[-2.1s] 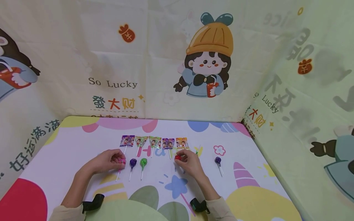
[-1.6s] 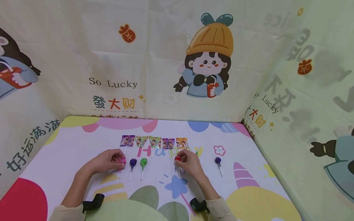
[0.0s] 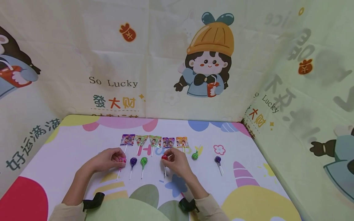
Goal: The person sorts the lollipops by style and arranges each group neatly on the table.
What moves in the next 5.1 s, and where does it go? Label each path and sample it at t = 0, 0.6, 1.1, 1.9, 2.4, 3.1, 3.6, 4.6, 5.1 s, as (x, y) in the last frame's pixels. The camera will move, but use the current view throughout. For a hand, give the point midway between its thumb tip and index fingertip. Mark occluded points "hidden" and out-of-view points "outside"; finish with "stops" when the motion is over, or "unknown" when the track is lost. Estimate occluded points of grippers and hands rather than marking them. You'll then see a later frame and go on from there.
red round lollipop: (165, 158) (157, 160) (153, 160) stops
right hand: (162, 160) (154, 162) (149, 162) (151, 163) (152, 163) (159, 163) (166, 164) (182, 164) (190, 164)

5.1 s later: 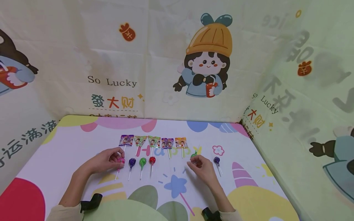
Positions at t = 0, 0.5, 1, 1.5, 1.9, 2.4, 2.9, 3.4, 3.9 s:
green round lollipop: (194, 156) (194, 156) (195, 156) (194, 156) (193, 156) (190, 161) (188, 161) (188, 161) (185, 162)
right hand: (189, 164) (195, 161) (197, 158) (197, 152) (196, 154) (191, 161) (188, 164) (188, 164) (185, 165)

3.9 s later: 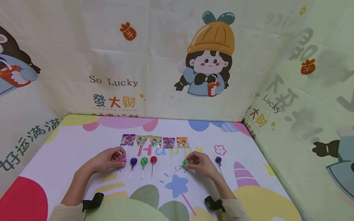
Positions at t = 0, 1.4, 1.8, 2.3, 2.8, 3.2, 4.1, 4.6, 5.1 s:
green round lollipop: (186, 162) (165, 159) stops
right hand: (186, 165) (165, 161) (164, 161) (163, 161) (164, 160) (165, 158) (171, 162) (176, 165) (182, 164)

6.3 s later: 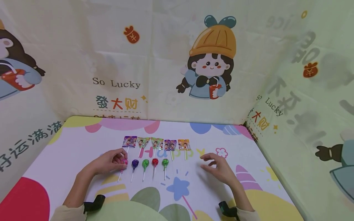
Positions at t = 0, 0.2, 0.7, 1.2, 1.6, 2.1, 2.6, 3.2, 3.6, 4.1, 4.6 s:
purple round lollipop: (220, 163) (220, 163) (220, 163) (220, 163) (220, 162) (220, 162) (220, 162) (217, 161) (212, 159) (206, 158) (199, 159)
right hand: (201, 164) (204, 163) (212, 162) (217, 162) (217, 164) (217, 164) (217, 164) (215, 162) (209, 161) (203, 160) (196, 160)

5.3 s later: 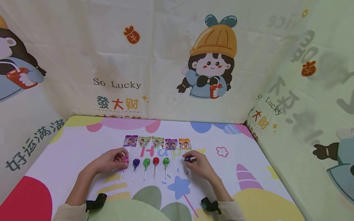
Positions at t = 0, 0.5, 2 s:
right hand: (184, 162) (177, 163) unknown

